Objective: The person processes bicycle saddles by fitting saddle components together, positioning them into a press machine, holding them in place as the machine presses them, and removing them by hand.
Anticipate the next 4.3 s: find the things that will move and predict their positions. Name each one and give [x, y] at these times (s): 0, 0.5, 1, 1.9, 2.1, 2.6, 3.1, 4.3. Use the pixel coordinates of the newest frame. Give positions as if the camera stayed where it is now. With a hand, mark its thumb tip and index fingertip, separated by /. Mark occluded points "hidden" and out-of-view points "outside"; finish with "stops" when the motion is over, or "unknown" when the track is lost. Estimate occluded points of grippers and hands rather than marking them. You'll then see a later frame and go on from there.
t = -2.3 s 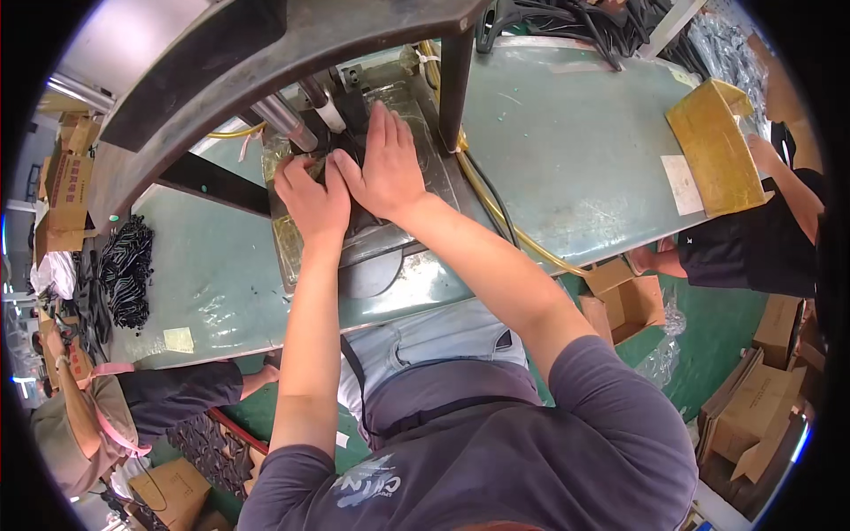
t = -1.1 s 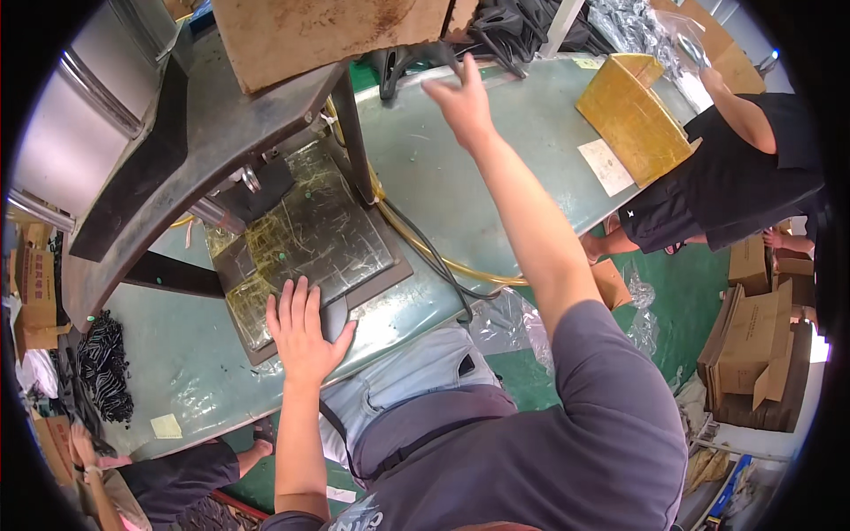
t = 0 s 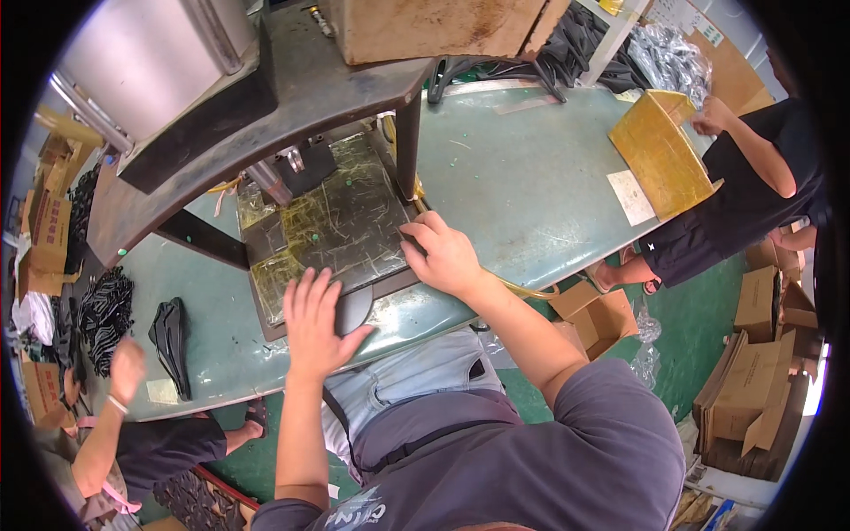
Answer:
black bicycle saddle: [170, 341] [169, 333] [205, 357] [355, 293] [347, 254] [324, 229] [308, 193] hidden
left hand: [368, 326]/[336, 284] [181, 355]/[162, 370] [229, 359]/[213, 346] [302, 268]/[292, 235] [333, 246]/[322, 251] [316, 238]/[313, 247] [302, 210]/[296, 214] [348, 318]/[339, 320]
right hand: [404, 247]/[403, 232] [414, 266]/[408, 255] [380, 283]/[371, 274] [367, 292]/[354, 251] [356, 246]/[354, 208] [335, 243]/[337, 206] [313, 212]/[325, 172] [497, 91]/[492, 90]

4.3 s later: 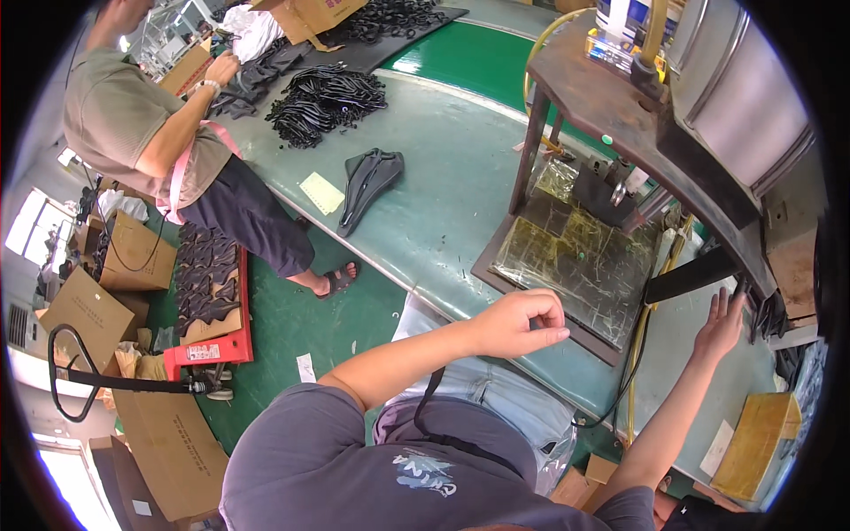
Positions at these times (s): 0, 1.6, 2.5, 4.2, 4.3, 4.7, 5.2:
black bicycle saddle: [368, 183] [368, 183] [368, 183] [368, 183] [372, 176] [378, 179] [389, 217]
left hand: [559, 335]/[551, 329] [386, 281]/[381, 277] [436, 295]/[425, 266] [328, 202]/[318, 187] [354, 217]/[337, 196] [377, 213]/[343, 195] [387, 256]/[386, 258]
right hand: [739, 299]/[735, 293] [220, 263]/[311, 300] outside unknown

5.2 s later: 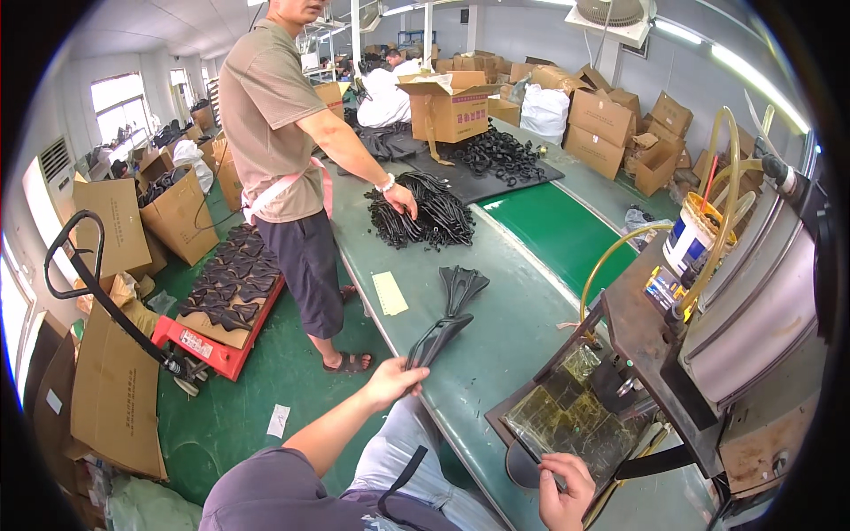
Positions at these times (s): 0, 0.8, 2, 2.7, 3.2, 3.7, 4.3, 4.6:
black bicycle saddle: [436, 341] [459, 505] [476, 494] [574, 424] [561, 434] [569, 417] [553, 493] [674, 486]
left hand: [423, 372]/[420, 373] [441, 473]/[468, 470] [501, 453]/[519, 448] [580, 420]/[572, 418] [581, 418]/[579, 414] [584, 410]/[585, 387] [561, 457]/[566, 458] [433, 346]/[431, 330]
right hand: [543, 471]/[545, 461] [470, 511]/[477, 487] [493, 504]/[514, 482] [585, 437]/[609, 423] [581, 435]/[601, 423] [591, 416]/[618, 419] [587, 484]/[621, 473] [638, 499]/[649, 500]

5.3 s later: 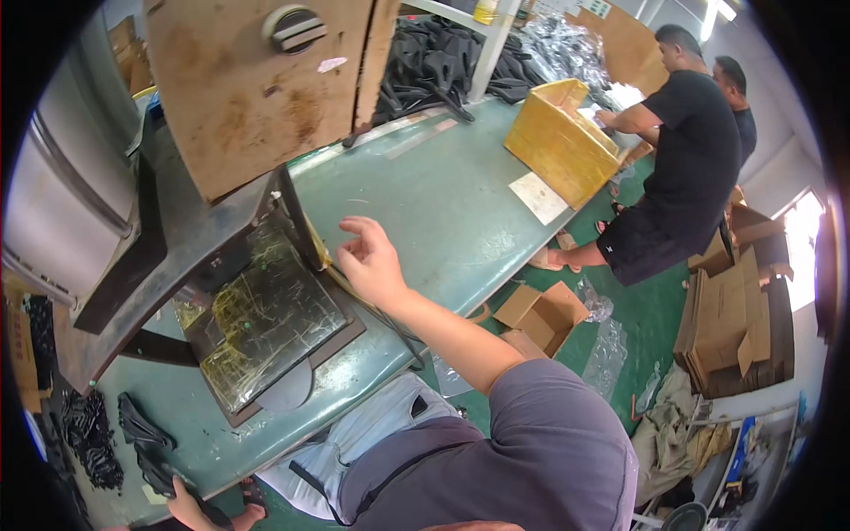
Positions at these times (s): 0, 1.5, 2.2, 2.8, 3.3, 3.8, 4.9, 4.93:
black bicycle saddle: [170, 482] [320, 449] [239, 295] [234, 303] [344, 341] hidden hidden hidden
black bicycle saddle: hidden hidden hidden [148, 465] [148, 465] [148, 457] [265, 321] [264, 319]
left hand: [172, 473]/[178, 485] [287, 413]/[282, 402] [241, 307]/[242, 317] [250, 300]/[222, 299] [264, 359]/[273, 351] [169, 481]/[148, 488] [247, 322]/[241, 323] [252, 318]/[249, 324]
right hand: [344, 248]/[347, 222] [346, 439]/[322, 424] [257, 307]/[253, 280] [253, 294]/[258, 253] [319, 310]/[314, 265] [335, 161]/[363, 129] [275, 320]/[262, 288] [271, 315]/[259, 283]

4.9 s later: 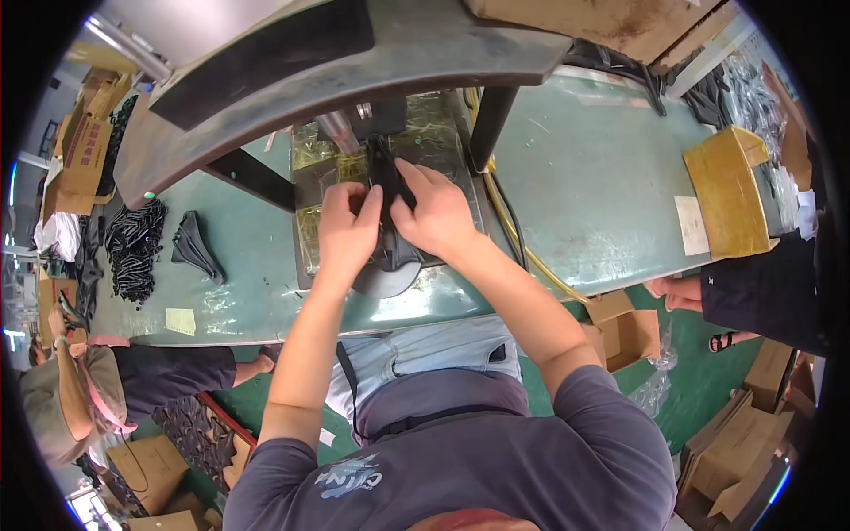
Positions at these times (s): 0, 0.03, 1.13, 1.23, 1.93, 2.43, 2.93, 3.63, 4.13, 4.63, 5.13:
black bicycle saddle: [386, 199] [386, 196] [401, 198] [411, 232] hidden hidden hidden hidden hidden hidden hidden
black bicycle saddle: hidden hidden hidden [171, 306] [181, 293] [264, 278] [376, 397] [388, 198] [380, 151] [378, 177] [554, 175]
left hand: [366, 192]/[357, 190] [373, 190]/[365, 195] [369, 211]/[358, 193] [380, 234]/[381, 216] [199, 305]/[176, 328] [273, 321]/[245, 291] [366, 365]/[361, 357] [383, 199]/[367, 204] [365, 167]/[358, 172] [365, 184]/[350, 175] [319, 239]/[311, 228]
right hand: [400, 202]/[400, 163] [397, 196]/[399, 157] [445, 186]/[428, 142] [445, 203]/[426, 156] [560, 72]/[589, 67] [468, 203]/[459, 191] [403, 373]/[383, 354] [401, 201]/[402, 160] [380, 175]/[397, 134] [390, 174]/[404, 138] [501, 187]/[528, 163]

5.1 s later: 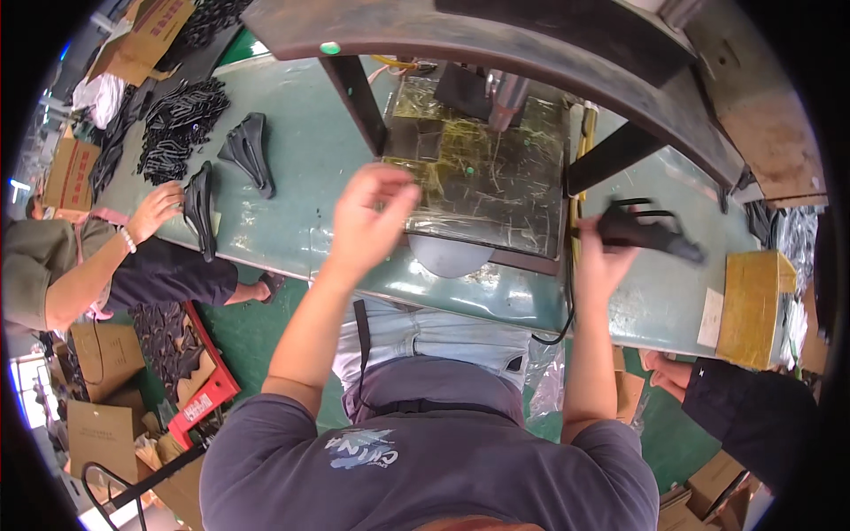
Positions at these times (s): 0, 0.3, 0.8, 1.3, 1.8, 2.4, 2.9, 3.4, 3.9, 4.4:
black bicycle saddle: [645, 232] [665, 173] hidden hidden hidden hidden hidden hidden hidden hidden
black bicycle saddle: [201, 208] [204, 203] [190, 207] [365, 332] [456, 239] [533, 159] [482, 133] [466, 246] [661, 197] hidden
left hand: [411, 193]/[406, 179] [218, 223]/[187, 238] [207, 239]/[219, 244] [384, 252]/[387, 237] [422, 210]/[413, 193] [478, 160]/[466, 160] [484, 155]/[453, 122] [487, 211]/[486, 198] [283, 183]/[260, 181] [263, 177]/[264, 188]
right hand: [589, 219]/[618, 209] [648, 169]/[654, 168] [623, 190]/[637, 175] [451, 305]/[436, 247] [496, 237]/[503, 199] [492, 165]/[513, 137] [495, 151]/[509, 130] [536, 207]/[550, 161] [640, 210]/[643, 216] [621, 198]/[637, 183]

